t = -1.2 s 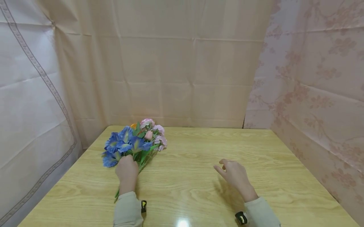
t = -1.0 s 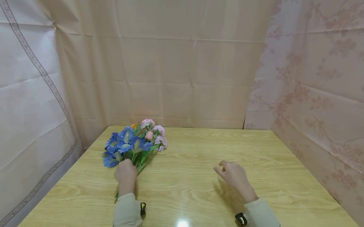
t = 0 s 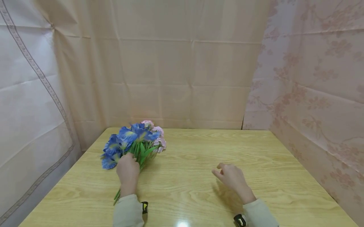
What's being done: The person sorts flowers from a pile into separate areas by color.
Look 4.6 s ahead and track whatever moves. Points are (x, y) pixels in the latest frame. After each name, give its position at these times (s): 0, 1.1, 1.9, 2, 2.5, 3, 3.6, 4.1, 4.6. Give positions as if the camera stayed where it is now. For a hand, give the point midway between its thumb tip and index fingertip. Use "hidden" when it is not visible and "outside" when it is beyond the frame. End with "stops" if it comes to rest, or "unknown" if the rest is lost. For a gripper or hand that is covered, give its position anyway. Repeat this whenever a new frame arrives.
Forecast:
blue iris flower: (138, 136) (192, 142) (194, 144) (193, 143) (208, 127) (243, 117) (260, 133) (263, 145) (263, 145)
left hand: (135, 159) (191, 166) (195, 169) (196, 169) (193, 170) (192, 172) (192, 175) stops
right hand: (215, 170) (194, 180) (194, 182) (195, 181) (215, 162) (248, 149) (270, 156) (275, 163) (275, 165)

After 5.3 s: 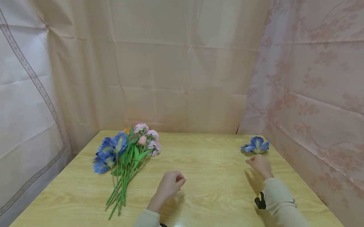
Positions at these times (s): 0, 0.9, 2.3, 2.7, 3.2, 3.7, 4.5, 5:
pink tulip: (138, 156) (138, 156) (138, 156) (137, 156) (137, 156) (139, 152) (151, 148) (174, 156)
left hand: (186, 181) (182, 179) (143, 166) (136, 171) (134, 172) (137, 165) (154, 157) (177, 164)
right hand: (249, 164) (226, 166) (213, 178) (212, 179) (211, 180) (211, 181) (208, 177) (192, 177)

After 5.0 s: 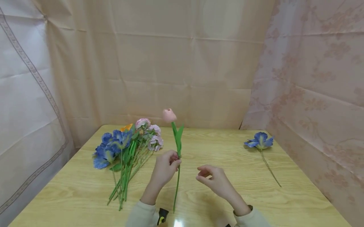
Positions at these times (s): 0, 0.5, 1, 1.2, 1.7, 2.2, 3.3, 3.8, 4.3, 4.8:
pink tulip: (179, 153) (188, 155) (191, 156) (190, 157) (208, 155) (226, 155) (237, 163) (236, 165) stops
left hand: (181, 160) (191, 164) (194, 166) (194, 166) (193, 169) (194, 172) (195, 177) (195, 180) stops
right hand: (197, 173) (189, 179) (191, 181) (193, 180) (211, 173) (231, 172) (246, 173) (246, 175) unknown

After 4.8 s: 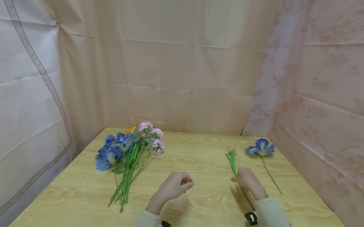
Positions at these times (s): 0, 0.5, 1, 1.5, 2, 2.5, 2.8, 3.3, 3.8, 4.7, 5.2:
pink peony stem: (156, 145) (156, 145) (156, 145) (156, 145) (155, 145) (157, 147) (157, 142) (159, 133) (159, 126) (166, 125) (178, 131)
left hand: (194, 184) (191, 182) (166, 168) (147, 167) (141, 174) (140, 175) (141, 172) (146, 165) (150, 159) (165, 162) (179, 168)
right hand: (235, 180) (231, 182) (227, 184) (226, 185) (225, 186) (224, 186) (224, 187) (224, 187) (223, 188) (218, 186) (208, 183)

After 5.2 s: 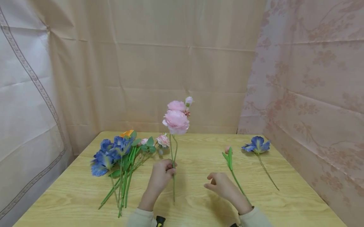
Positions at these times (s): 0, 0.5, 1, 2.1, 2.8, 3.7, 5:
pink peony stem: (175, 132) (185, 138) (189, 144) (199, 137) (204, 152) (204, 155) (204, 155)
left hand: (176, 169) (190, 175) (193, 177) (196, 177) (197, 182) (197, 185) (168, 167)
right hand: (206, 183) (191, 186) (191, 187) (201, 184) (211, 184) (211, 182) (212, 177)

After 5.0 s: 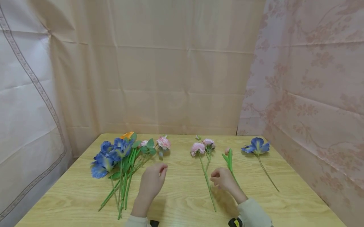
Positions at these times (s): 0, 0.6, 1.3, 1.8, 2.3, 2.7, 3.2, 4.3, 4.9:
blue iris flower: (122, 151) (122, 151) (123, 150) (123, 151) (123, 150) (116, 136) (122, 126) (180, 134) (189, 139)
left hand: (168, 169) (124, 168) (126, 185) (123, 188) (123, 189) (121, 177) (138, 166) (183, 179) (189, 184)
right hand: (212, 179) (210, 180) (209, 181) (208, 182) (208, 182) (208, 182) (205, 182) (189, 186) (186, 191)

